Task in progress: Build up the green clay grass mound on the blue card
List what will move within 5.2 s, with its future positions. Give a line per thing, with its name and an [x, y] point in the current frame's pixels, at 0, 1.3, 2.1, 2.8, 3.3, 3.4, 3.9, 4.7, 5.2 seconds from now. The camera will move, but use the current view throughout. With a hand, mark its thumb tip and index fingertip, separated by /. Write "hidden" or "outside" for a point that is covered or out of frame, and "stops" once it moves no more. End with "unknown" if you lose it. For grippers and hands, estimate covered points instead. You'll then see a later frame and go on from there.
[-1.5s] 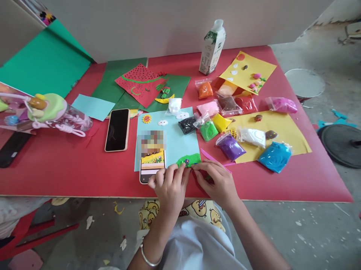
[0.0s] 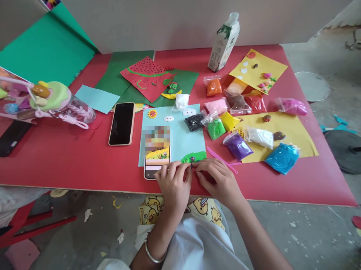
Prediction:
tiny green clay strip: [192, 165] [193, 168] [194, 166] [196, 170] [195, 173] [195, 172] [196, 172] [197, 168] [196, 168]
left hand: [187, 165]/[190, 166] [187, 172]/[189, 170] [187, 174]/[191, 167] [193, 175]/[196, 172] [189, 173]/[194, 176] [186, 173]/[192, 175] [192, 173]/[196, 173] [187, 177]/[191, 178] [191, 191]/[195, 178]

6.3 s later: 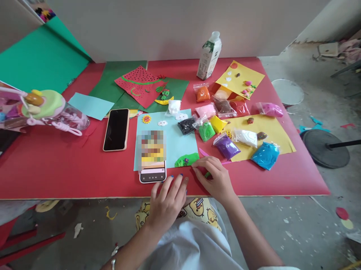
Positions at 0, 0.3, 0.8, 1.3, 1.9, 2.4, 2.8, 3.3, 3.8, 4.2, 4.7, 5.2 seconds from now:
tiny green clay strip: [191, 167] [189, 164] [188, 164] [187, 163] [187, 164] [188, 163] [186, 164] stops
left hand: [183, 188]/[187, 179] [185, 177]/[188, 180] [182, 162]/[185, 164] [182, 162]/[186, 164] [176, 169]/[183, 168] [178, 169]/[185, 163] [177, 169]/[183, 163] [176, 168]/[183, 163] [178, 170]/[184, 163] [177, 169]/[183, 163] [177, 172]/[184, 165] [178, 173]/[184, 167]
right hand: [197, 167]/[192, 168] [196, 165]/[189, 164] [196, 165]/[188, 165] [196, 165]/[189, 164] [196, 165]/[189, 165] [195, 165]/[189, 165] [195, 167]/[187, 165] stops

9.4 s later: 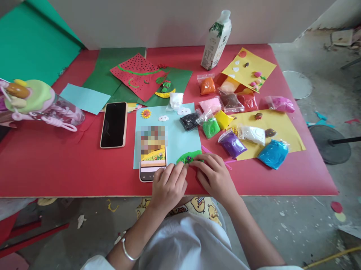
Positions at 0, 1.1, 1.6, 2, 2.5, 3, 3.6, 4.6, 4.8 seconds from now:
pink plastic sculpting tool: [208, 151] [208, 151] [208, 151] [208, 151] [208, 151] [216, 157] [192, 151] [193, 149] [194, 148]
left hand: [182, 174]/[188, 166] [182, 174]/[187, 166] [183, 174]/[188, 165] [185, 177]/[189, 173] [185, 186]/[191, 182] [186, 184]/[190, 184] [189, 186]/[191, 185] stops
right hand: [197, 168]/[189, 164] [198, 167]/[191, 164] [199, 166]/[191, 164] [199, 164]/[195, 161] [194, 185]/[195, 178] [216, 155]/[217, 155] [203, 148]/[196, 158] [191, 149]/[192, 161] [192, 148]/[192, 160]

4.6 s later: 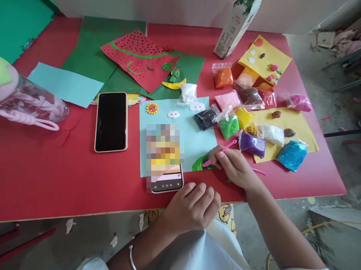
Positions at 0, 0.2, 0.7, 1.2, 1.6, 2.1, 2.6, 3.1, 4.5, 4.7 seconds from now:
pink plastic sculpting tool: [219, 152] [221, 152] [221, 152] [223, 148] [234, 143] [229, 150] [223, 152] stops
small green clay lump: [228, 181] [228, 181] [228, 181] [228, 181] [228, 181] [228, 181] [228, 181] [231, 181] [208, 183] [214, 182]
left hand: [214, 199]/[214, 195] [214, 199]/[215, 195] [215, 199]/[215, 194] [216, 198]/[217, 195] [213, 192]/[215, 190] [210, 188]/[215, 185] [213, 195]/[217, 193] [210, 198]/[218, 196] [158, 191]/[166, 186] [202, 197]/[209, 198]
right hand: [217, 152]/[215, 165] [218, 151]/[215, 165] [219, 151]/[216, 164] [223, 148]/[221, 163] [241, 141]/[227, 153] [241, 158]/[222, 150] [237, 172]/[221, 161] [236, 180]/[222, 168] [218, 187]/[213, 185] [225, 184]/[219, 184]

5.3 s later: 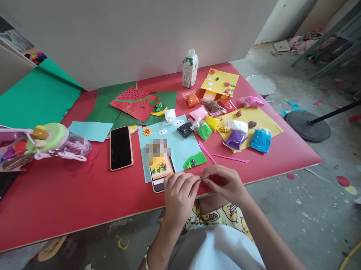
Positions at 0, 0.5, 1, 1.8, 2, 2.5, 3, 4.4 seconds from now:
small green clay lump: [201, 178] [204, 181] [208, 176] [205, 177] [205, 177] [210, 177] [210, 171] [201, 167]
left hand: [197, 179]/[200, 178] [200, 181]/[203, 182] [196, 179]/[199, 180] [200, 175]/[205, 175] [200, 174]/[205, 173] [199, 174]/[201, 174] [199, 172]/[202, 172] [199, 169]/[201, 165]
right hand: [205, 178]/[203, 179] [205, 181]/[206, 179] [209, 175]/[211, 174] [209, 177]/[205, 175] [207, 179]/[202, 174] [210, 178]/[204, 170] [212, 171]/[208, 168] [205, 169]/[201, 169]

